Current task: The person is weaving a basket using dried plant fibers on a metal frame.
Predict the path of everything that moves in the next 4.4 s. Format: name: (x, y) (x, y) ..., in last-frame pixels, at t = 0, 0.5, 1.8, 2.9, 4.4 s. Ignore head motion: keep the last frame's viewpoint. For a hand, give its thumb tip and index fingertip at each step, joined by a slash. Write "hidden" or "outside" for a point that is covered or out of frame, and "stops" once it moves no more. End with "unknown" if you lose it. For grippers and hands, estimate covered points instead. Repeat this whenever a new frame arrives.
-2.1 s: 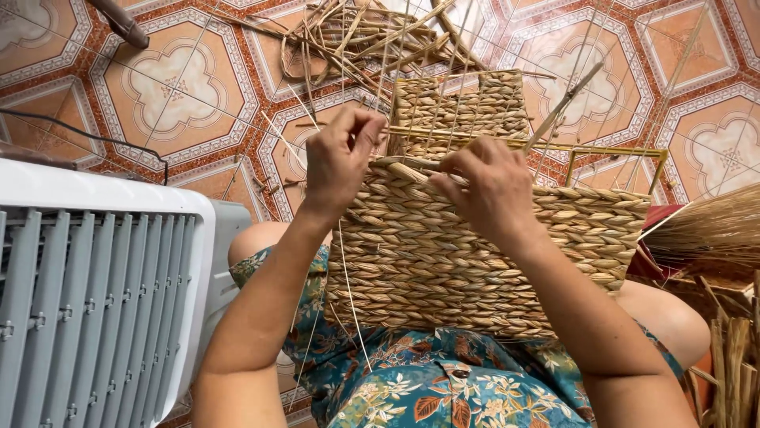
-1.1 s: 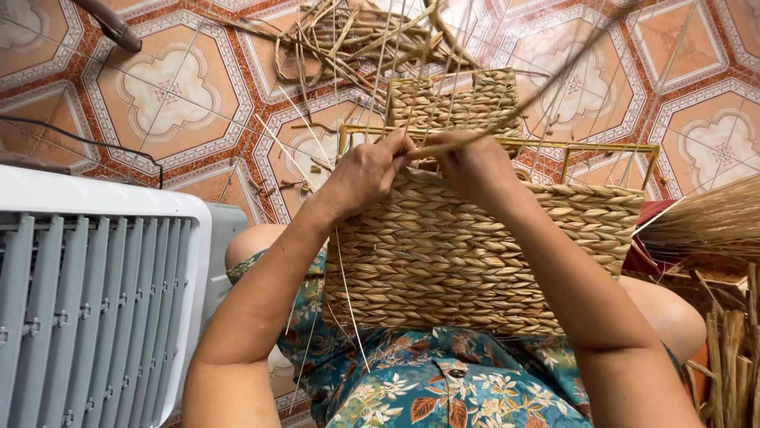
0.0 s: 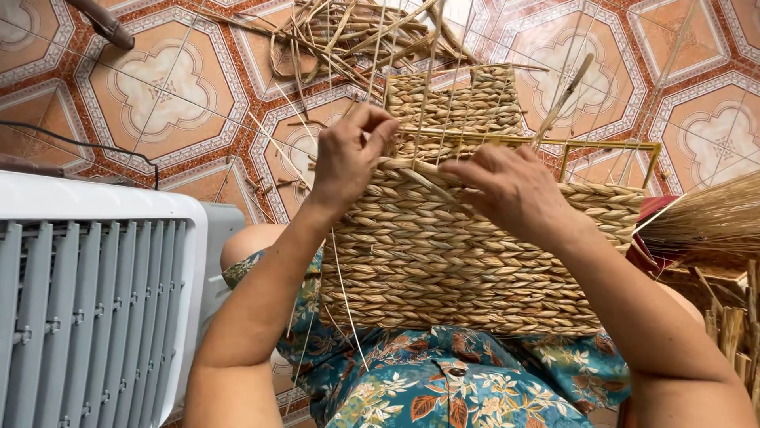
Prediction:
woven basket on metal frame: (473, 241) (472, 245) (462, 238) (457, 246) (475, 252)
dried fiber strand: (560, 103) (561, 100) (464, 232) (492, 213) (435, 194)
short dried fiber strand: (430, 187) (454, 148) hidden hidden hidden
left hand: (399, 129)/(401, 128) (429, 160)/(429, 159) (402, 148)/(408, 137) (318, 182)/(324, 173) (426, 167)/(418, 160)
right hand: (460, 197)/(447, 175) (464, 150)/(454, 123) (503, 293)/(516, 284) (718, 186)/(714, 176) (452, 208)/(466, 198)

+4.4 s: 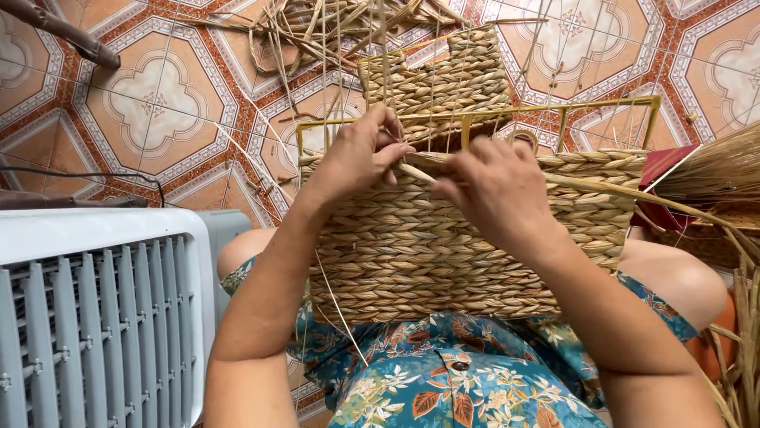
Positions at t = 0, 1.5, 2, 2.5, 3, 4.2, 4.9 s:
dried fiber strand: (418, 174) (547, 180) (438, 178) (452, 164) (468, 177) (503, 93) (444, 117)
long dried fiber strand: (612, 190) (523, 242) (521, 185) (555, 110) (546, 61) (633, 210) (634, 223)
left hand: (405, 146)/(397, 140) (426, 143)/(433, 149) (415, 148)/(422, 118) (441, 147)/(434, 142) (438, 144)/(437, 142) (463, 176)/(458, 167) (457, 147)/(457, 145)
right hand: (436, 185)/(450, 173) (487, 175)/(491, 168) (451, 195)/(456, 164) (464, 156)/(466, 146) (496, 125)/(490, 127) (474, 139)/(483, 131) (470, 140)/(469, 131)

